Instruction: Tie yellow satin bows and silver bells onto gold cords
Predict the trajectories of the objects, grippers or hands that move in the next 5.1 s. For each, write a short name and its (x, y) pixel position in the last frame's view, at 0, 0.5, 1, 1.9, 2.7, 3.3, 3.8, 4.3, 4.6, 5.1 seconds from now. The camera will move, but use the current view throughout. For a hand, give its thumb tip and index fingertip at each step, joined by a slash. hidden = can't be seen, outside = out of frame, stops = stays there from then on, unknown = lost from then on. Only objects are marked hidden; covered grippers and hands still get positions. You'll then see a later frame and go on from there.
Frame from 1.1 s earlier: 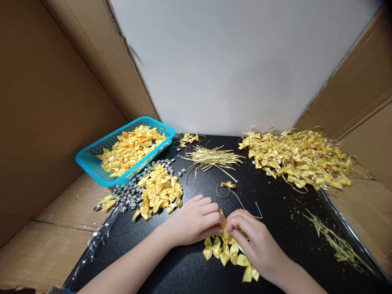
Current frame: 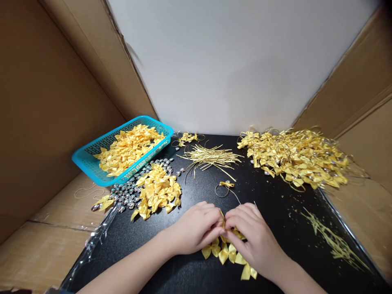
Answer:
yellow satin bow: hidden hidden hidden (235, 228) (235, 223) (225, 219) (227, 223) (214, 236) outside outside
left hand: (226, 230)/(216, 232) (230, 235)/(215, 240) (228, 230)/(218, 240) (147, 164)/(143, 172) (154, 166)/(146, 170) (226, 222)/(225, 224) (217, 219)/(224, 223) (216, 214)/(226, 217) (213, 210)/(219, 215) (214, 208)/(217, 214)
right hand: (226, 228)/(229, 235) (227, 235)/(235, 248) (228, 234)/(237, 248) (227, 234)/(230, 228) (232, 217)/(230, 222) (229, 218)/(231, 219) (231, 223)/(226, 216) (228, 223)/(231, 221) (226, 240)/(226, 235) outside

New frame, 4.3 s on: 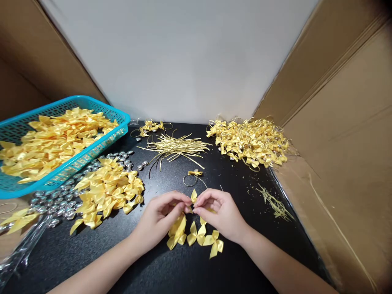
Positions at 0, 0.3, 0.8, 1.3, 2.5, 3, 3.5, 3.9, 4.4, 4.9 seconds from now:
yellow satin bow: (178, 228) outside outside (193, 210) (180, 127) (183, 137) (189, 139) (187, 144) (186, 156) (185, 165)
left hand: (182, 205)/(192, 207) (178, 202)/(185, 206) (180, 200)/(183, 205) (189, 212)/(199, 205) (176, 132)/(186, 120) (185, 140)/(183, 141) (183, 141)/(186, 148) (183, 144)/(182, 150) (184, 155)/(179, 160) (187, 157)/(171, 164)
right hand: (193, 212)/(197, 209) (190, 229)/(191, 224) outside (191, 208)/(196, 199) (184, 137)/(187, 145) (194, 142)/(189, 145) (194, 145)/(195, 148) (191, 148)/(194, 152) (189, 158)/(197, 162) (190, 163)/(206, 163)

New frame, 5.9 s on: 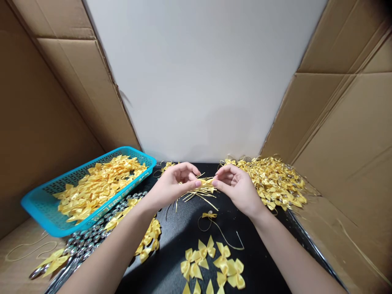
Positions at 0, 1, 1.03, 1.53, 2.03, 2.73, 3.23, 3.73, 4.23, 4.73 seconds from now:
yellow satin bow: (208, 247) (208, 247) (208, 247) (208, 247) (204, 251) (193, 218) (204, 192) (205, 192) (205, 187) (204, 188)
left hand: (203, 182)/(198, 178) (205, 180)/(202, 186) stops
right hand: (210, 182)/(217, 177) (211, 181)/(214, 178) (211, 180)/(214, 178) (210, 183)/(213, 181) (207, 256)/(202, 247) (199, 219)/(190, 216) (206, 195)/(204, 182) (207, 196)/(208, 189) (211, 191)/(210, 193) (210, 192)/(209, 193)

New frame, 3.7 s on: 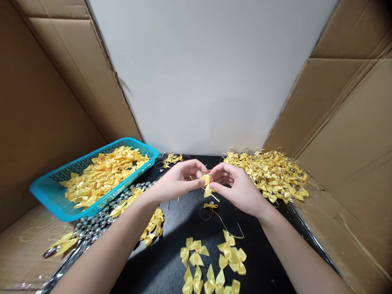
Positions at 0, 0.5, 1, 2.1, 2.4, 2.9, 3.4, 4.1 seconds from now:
yellow satin bow: (207, 183) (207, 178) (206, 178) (208, 196) (206, 200) (207, 199) (204, 201) (205, 192)
left hand: (209, 182)/(207, 177) (205, 177)/(205, 173) (205, 178)/(205, 175) (203, 192)/(208, 196) (203, 194)/(202, 198) (204, 191)/(196, 196) (205, 201)/(196, 203) (206, 192)/(194, 190)
right hand: (209, 187)/(210, 180) (213, 182)/(212, 184) (212, 183)/(212, 184) (214, 194)/(213, 198) (213, 196)/(212, 201) (208, 194)/(209, 199) (208, 198)/(210, 202) (210, 191)/(214, 194)

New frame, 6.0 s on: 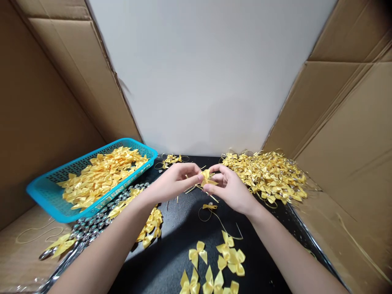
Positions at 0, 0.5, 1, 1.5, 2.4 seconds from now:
yellow satin bow: (206, 178) (205, 181) (207, 181) (207, 180) (205, 191)
left hand: (207, 179)/(203, 183) (202, 176)/(202, 177) (207, 182)/(206, 180) (205, 180)/(204, 181) (206, 188)/(197, 193)
right hand: (202, 188)/(208, 176) (214, 181)/(208, 184) (215, 179)/(213, 182) (209, 184)/(211, 184) (209, 184)/(214, 192)

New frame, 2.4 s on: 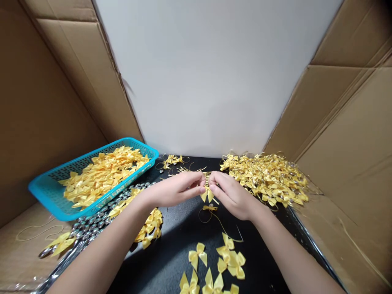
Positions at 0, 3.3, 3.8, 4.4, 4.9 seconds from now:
yellow satin bow: (197, 255) (197, 255) (197, 255) (199, 260) (203, 248)

